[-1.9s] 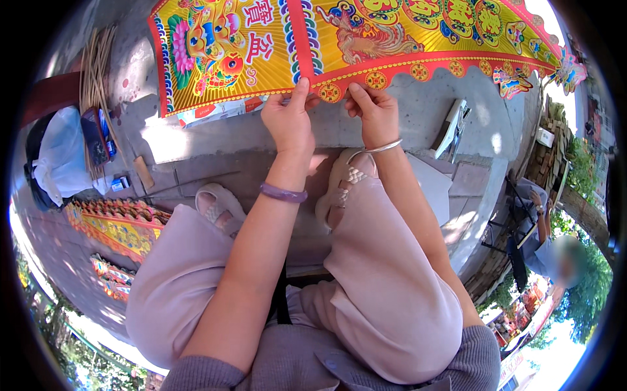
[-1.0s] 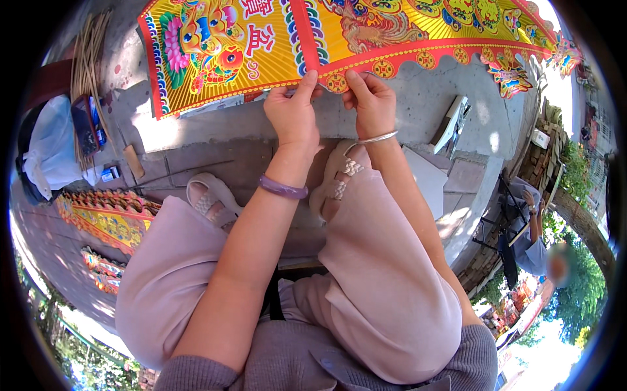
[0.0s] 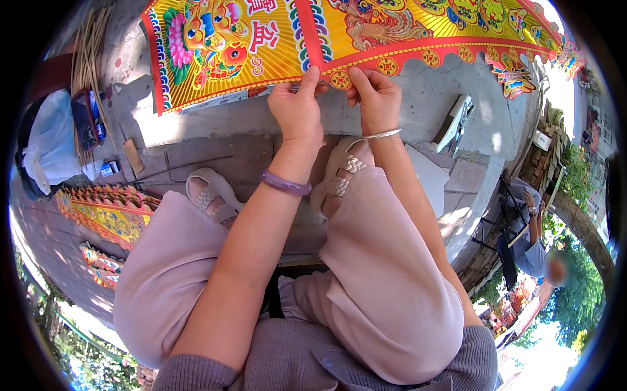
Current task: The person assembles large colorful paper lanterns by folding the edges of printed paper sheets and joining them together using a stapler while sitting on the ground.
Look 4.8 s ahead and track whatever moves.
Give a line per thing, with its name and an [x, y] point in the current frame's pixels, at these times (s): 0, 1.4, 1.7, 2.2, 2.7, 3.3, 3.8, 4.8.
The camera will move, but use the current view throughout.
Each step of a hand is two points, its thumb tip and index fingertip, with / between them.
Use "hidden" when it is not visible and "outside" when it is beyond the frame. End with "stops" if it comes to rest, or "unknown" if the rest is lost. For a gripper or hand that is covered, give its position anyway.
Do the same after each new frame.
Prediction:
yellow and red printed paper lantern: [409, 16] [412, 14] [409, 15] [405, 16] [403, 15] [374, 9] [358, 18] [349, 32]
white plier stapler: [455, 123] [456, 118] [399, 129] [374, 118] [362, 107] [387, 108] [387, 108] [406, 115]
left hand: [314, 67]/[311, 66] [334, 78]/[327, 73] [335, 78]/[327, 72] [337, 76]/[331, 72] [337, 75]/[333, 70] [275, 66]/[271, 61] [263, 76]/[271, 77] [394, 86]/[391, 85]
right hand: [352, 68]/[348, 74] [442, 126]/[453, 130] [399, 159]/[385, 141] [370, 155]/[375, 138] [356, 139]/[367, 130] [410, 91]/[413, 83] [418, 72]/[415, 81] [401, 109]/[414, 91]

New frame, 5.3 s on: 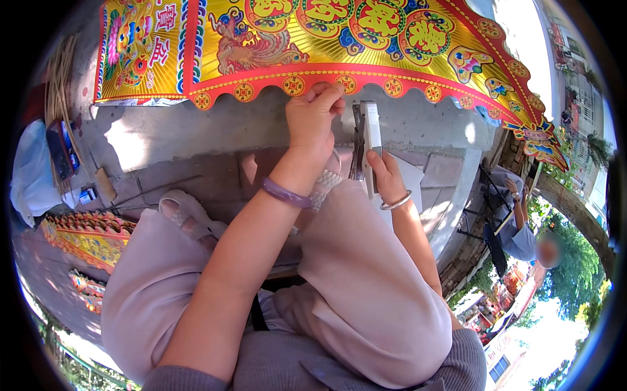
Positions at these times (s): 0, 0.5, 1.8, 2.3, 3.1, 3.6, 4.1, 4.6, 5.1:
yellow and red printed paper lantern: [286, 34] [285, 37] [255, 16] [245, 22] [248, 24] [254, 24] [249, 24] stops
white plier stapler: [368, 142] [367, 129] [358, 112] [395, 144] stops
left hand: [339, 85]/[336, 86] [336, 87]/[333, 88] [297, 65]/[292, 64] [264, 75]/[264, 75] [388, 93]/[381, 90] [387, 94]/[379, 88] [394, 96]/[387, 90] [415, 97]/[405, 90] [414, 97]/[404, 88]
right hand: [358, 157]/[362, 149] [351, 157]/[358, 153] [357, 134]/[377, 106] [433, 90]/[428, 89] [431, 111]/[423, 112] [451, 130]/[445, 125] [445, 115]/[443, 115] stops

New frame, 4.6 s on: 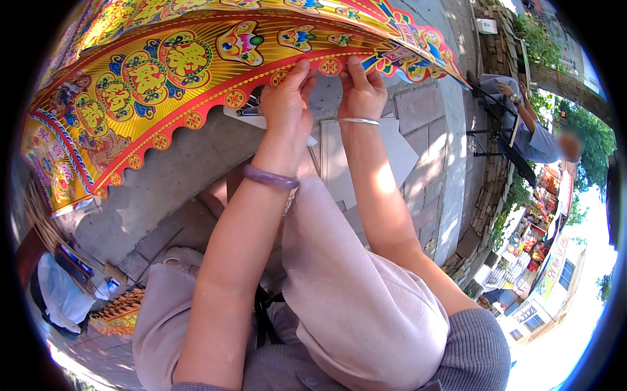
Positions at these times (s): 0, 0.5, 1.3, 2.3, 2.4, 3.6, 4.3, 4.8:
white plier stapler: [249, 114] [249, 114] [249, 114] [323, 140] [328, 145] [331, 102] [343, 110] [343, 110]
right hand: [354, 57]/[359, 54] [352, 58]/[357, 55] [358, 72]/[364, 66] [322, 154]/[333, 120] [329, 160]/[339, 127] [327, 139]/[333, 131] [378, 87]/[379, 82] [396, 78]/[390, 79]

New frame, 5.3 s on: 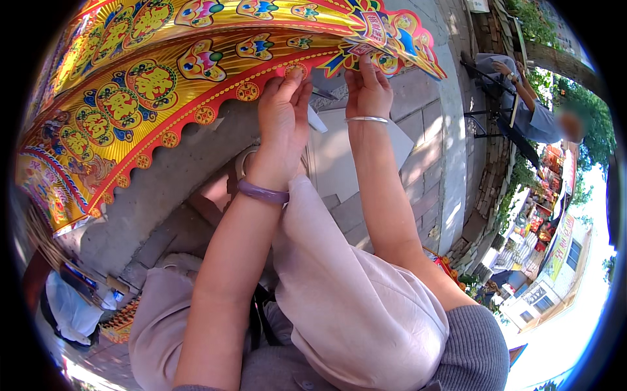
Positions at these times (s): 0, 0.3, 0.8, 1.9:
yellow and red printed paper lantern: [98, 139] [102, 134] [108, 129] [108, 129]
left hand: [295, 71]/[288, 65] [321, 58]/[309, 53] [318, 58]/[304, 51] [315, 57]/[303, 52]
right hand: [367, 55]/[364, 57] [364, 56]/[360, 57] [358, 56]/[359, 60] [354, 58]/[355, 61]

